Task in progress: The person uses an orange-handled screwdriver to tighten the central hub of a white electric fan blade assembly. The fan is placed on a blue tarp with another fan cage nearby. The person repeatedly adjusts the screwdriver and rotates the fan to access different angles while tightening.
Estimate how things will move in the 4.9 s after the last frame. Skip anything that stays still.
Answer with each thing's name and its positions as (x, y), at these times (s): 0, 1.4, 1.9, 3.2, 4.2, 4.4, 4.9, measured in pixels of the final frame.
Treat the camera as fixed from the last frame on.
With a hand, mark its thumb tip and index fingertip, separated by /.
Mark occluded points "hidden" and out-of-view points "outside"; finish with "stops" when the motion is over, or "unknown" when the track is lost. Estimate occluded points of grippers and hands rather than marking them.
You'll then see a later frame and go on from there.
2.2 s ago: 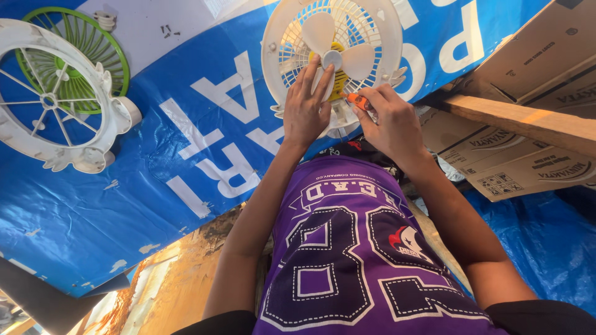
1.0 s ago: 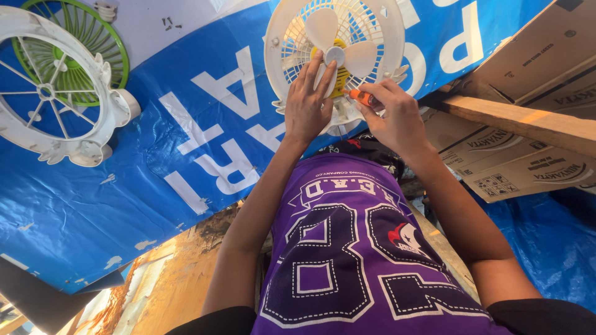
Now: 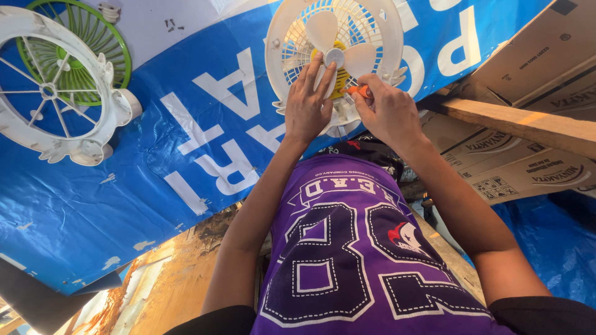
white electric fan with yellow motor: (333, 55) (334, 56) (335, 52) (324, 60) (328, 61) (318, 64) (317, 73)
orange-handled screwdriver: (359, 91) (355, 98) (357, 98) (352, 109) (368, 104) (412, 111) (384, 129)
left hand: (324, 100)/(335, 64) (324, 101)/(334, 64) (323, 101)/(335, 62) (324, 103)/(301, 56) (325, 103)/(306, 55) (319, 109)/(286, 61) (320, 125)/(287, 75)
right hand: (354, 97)/(361, 83) (359, 107)/(358, 95) (358, 109)/(356, 88) (346, 114)/(357, 87) (371, 106)/(370, 94) (432, 118)/(429, 102) (389, 135)/(395, 120)

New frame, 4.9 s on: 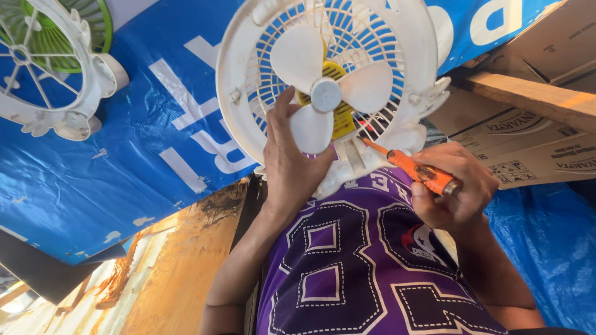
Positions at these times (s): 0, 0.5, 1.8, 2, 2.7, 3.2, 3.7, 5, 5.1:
white electric fan with yellow motor: (326, 82) (326, 85) (332, 88) (330, 89) (332, 86) (335, 61) (338, 52) stops
orange-handled screwdriver: (410, 166) (395, 162) (374, 148) (372, 146) (381, 146) (367, 111) (372, 119) (369, 114) (375, 122)
left hand: (329, 145)/(287, 88) (328, 144)/(289, 86) (332, 147)/(298, 87) (332, 148)/(298, 89) (334, 140)/(300, 85) (343, 101)/(311, 51) (337, 102)/(313, 46) (329, 100)/(316, 49) (329, 100)/(316, 48)
right hand: (415, 173)/(425, 155) (392, 171)/(404, 153) (368, 162)/(382, 141) (371, 154)/(377, 138) (386, 148)/(393, 134) (375, 104)/(384, 94) (373, 124)/(381, 99) (372, 120)/(379, 109) (372, 132)/(379, 111)

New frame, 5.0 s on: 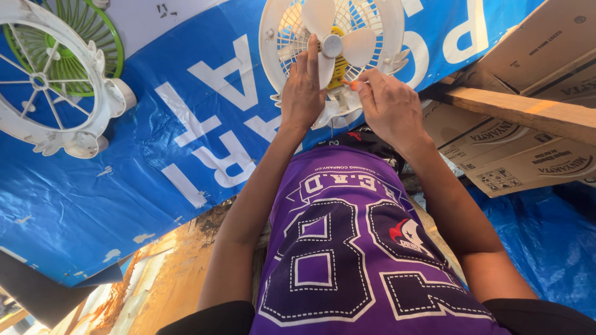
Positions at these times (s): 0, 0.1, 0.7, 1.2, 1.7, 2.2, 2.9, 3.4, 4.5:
left hand: (322, 89)/(310, 37) (322, 89)/(310, 37) (322, 90)/(310, 38) (322, 88)/(310, 37) (326, 87)/(324, 46) (327, 91)/(323, 55) stops
right hand: (358, 89)/(363, 82) (357, 95)/(362, 77) (360, 81)/(365, 78) (355, 88)/(359, 74) (359, 85)/(362, 69) (363, 74)/(369, 75) (359, 95)/(362, 78) (361, 90)/(364, 74) (362, 81)/(369, 77)

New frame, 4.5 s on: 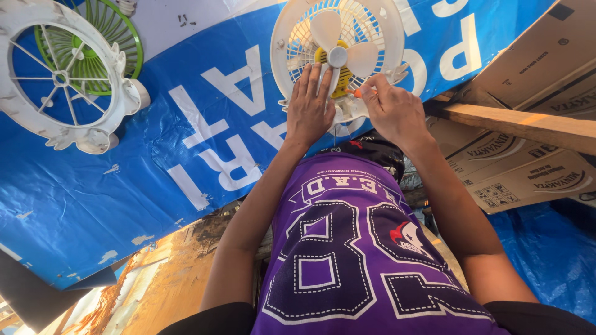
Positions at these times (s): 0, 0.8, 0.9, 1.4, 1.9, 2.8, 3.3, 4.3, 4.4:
orange-handled screwdriver: (359, 93) (365, 90) (357, 90) (360, 81) (364, 91) (358, 87) (357, 84) stops
left hand: (330, 102)/(328, 67) (330, 99)/(327, 66) (330, 100)/(328, 66) (329, 98)/(326, 63) (331, 98)/(328, 63) (332, 94)/(323, 57) (343, 95)/(325, 64) (335, 95)/(322, 61) (336, 95)/(322, 61)
right hand: (364, 91)/(370, 88) (359, 94)/(366, 82) (363, 87)/(368, 83) (358, 86)/(362, 77) (360, 92)/(364, 80) (356, 92)/(361, 80) (354, 88)/(360, 73) (357, 81)/(364, 81) (357, 83)/(358, 72)

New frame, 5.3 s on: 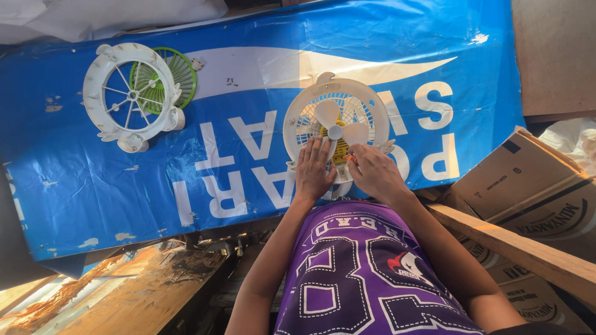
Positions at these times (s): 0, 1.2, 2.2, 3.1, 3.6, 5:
right hand: (348, 160)/(351, 152) (352, 158)/(361, 155) (356, 156)/(363, 153) (355, 161)/(362, 156) (355, 160)/(360, 153) (358, 160)/(363, 159)

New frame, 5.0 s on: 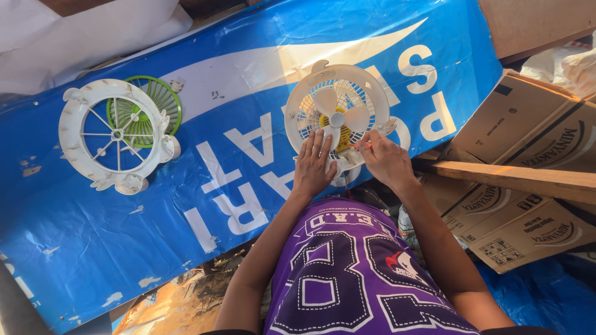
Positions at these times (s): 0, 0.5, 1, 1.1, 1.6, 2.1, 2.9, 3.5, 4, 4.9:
white electric fan with yellow motor: (337, 117) (337, 117) (337, 118) (337, 117) (337, 117) (337, 117) (339, 115) (345, 113) (357, 101) (302, 103)
orange-handled screwdriver: (359, 145) (360, 146) (357, 148) (356, 146) (359, 147) (360, 146) (373, 140) (417, 82) (416, 80) (391, 76)
right hand: (360, 145)/(365, 143) (361, 144)/(366, 142) (360, 145)/(364, 146) (359, 147)/(361, 143) (357, 152)/(359, 141) (358, 148)/(364, 138) (384, 140)/(382, 133) (419, 94)/(422, 94) (409, 93)/(421, 90) (337, 111)/(343, 110)

